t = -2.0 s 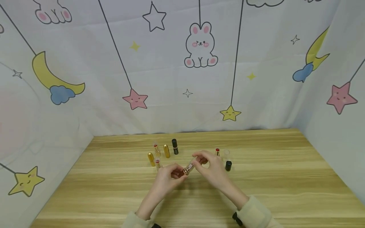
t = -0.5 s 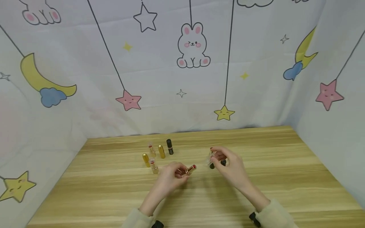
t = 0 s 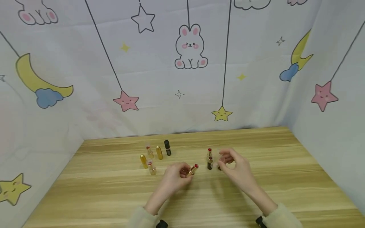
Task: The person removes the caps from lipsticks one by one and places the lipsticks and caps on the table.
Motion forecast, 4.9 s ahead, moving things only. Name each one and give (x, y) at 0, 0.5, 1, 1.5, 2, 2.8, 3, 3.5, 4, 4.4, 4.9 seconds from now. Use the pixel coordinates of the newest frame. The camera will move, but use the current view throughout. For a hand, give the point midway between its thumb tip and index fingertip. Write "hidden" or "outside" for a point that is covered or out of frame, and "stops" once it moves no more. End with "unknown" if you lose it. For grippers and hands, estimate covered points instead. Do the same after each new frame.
gold lipstick with red tip: (193, 170) (201, 169) (208, 170) (210, 172) stops
clear lipstick cap: (217, 163) (221, 165) (223, 167) (223, 169) (223, 171) stops
left hand: (189, 173) (198, 172) (204, 173) (206, 175) (207, 175) (207, 176) (207, 176) (201, 174) (196, 173) (190, 171) (181, 173)
right hand: (214, 157) (218, 160) (218, 164) (217, 167) (217, 170) (217, 169) (217, 169) (216, 164) (212, 159) (202, 154) (187, 153)

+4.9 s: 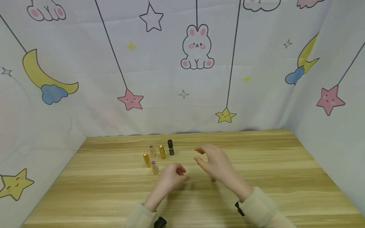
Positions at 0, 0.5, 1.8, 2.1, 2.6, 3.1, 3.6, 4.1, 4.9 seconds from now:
gold lipstick with red tip: (155, 168) (155, 168) (153, 167) (153, 167) (153, 165) (153, 165) (155, 165) (156, 165) (161, 165)
clear lipstick cap: (153, 164) (153, 164) (153, 164) (153, 163) (153, 162) (154, 162) (157, 161) (160, 160) (167, 160)
left hand: (184, 174) (170, 175) (151, 170) (152, 170) (151, 170) (152, 169) (154, 169) (159, 163) (163, 164)
right hand: (192, 154) (177, 157) (152, 161) (149, 160) (148, 160) (149, 161) (153, 161) (156, 157) (165, 155)

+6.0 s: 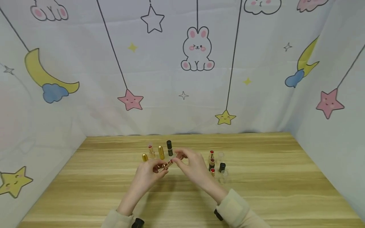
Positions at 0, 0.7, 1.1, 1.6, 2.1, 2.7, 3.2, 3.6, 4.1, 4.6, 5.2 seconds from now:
gold lipstick with red tip: (166, 165) (170, 166) (174, 167) (184, 168) (197, 171) (209, 179) (212, 184) stops
clear lipstick cap: (173, 160) (182, 158) (189, 158) (207, 162) (218, 167) (227, 175) (228, 181) (228, 183) stops
left hand: (165, 167) (168, 168) (173, 169) (183, 170) (195, 174) (207, 181) (209, 187) stops
right hand: (171, 154) (181, 153) (187, 155) (201, 160) (211, 165) (220, 174) (221, 180) stops

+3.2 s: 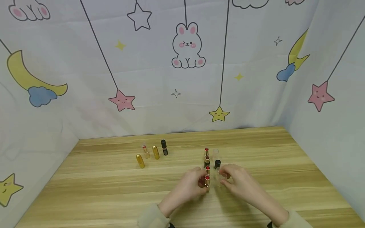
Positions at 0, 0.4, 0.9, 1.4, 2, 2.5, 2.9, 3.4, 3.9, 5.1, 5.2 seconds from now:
left hand: (204, 185) (206, 186) (206, 186) (206, 186) (206, 186) (202, 186) (197, 182) (188, 173) (173, 161) (164, 155) (163, 154)
right hand: (216, 178) (216, 179) (216, 180) (215, 181) (215, 180) (213, 175) (212, 171) (202, 162) (184, 150) (160, 142) (159, 142)

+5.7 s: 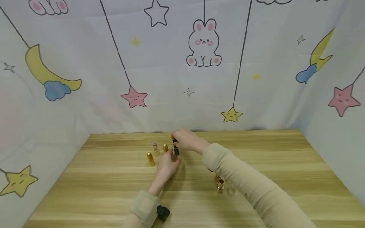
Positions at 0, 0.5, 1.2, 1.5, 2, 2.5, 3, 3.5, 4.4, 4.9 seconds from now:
black lipstick with pink tip: (176, 151) (179, 155) (179, 153) (180, 153) (182, 154) (182, 155) (185, 154) (188, 153) (194, 153) (195, 153)
black lipstick cap: (175, 143) (180, 145) (180, 146) (182, 147) (183, 147) (184, 147) (191, 147) (197, 142) (204, 151) (202, 153)
left hand: (174, 153) (178, 154) (179, 153) (180, 153) (179, 156) (180, 157) (184, 156) (186, 156) (193, 153) (192, 154)
right hand: (171, 142) (175, 145) (177, 147) (178, 148) (178, 149) (180, 149) (184, 147) (191, 142) (198, 150) (200, 153)

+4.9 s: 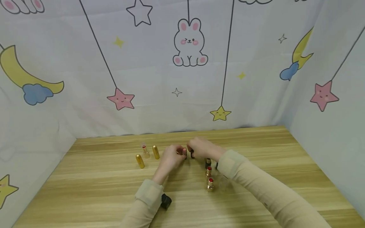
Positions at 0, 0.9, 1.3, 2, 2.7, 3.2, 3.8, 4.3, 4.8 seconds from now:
left hand: (182, 154) (182, 155) (180, 154) (170, 159) (155, 163) (155, 160) (154, 157) stops
right hand: (190, 153) (189, 154) (188, 152) (184, 146) (172, 142) (158, 143) (151, 145) (154, 148) (157, 149)

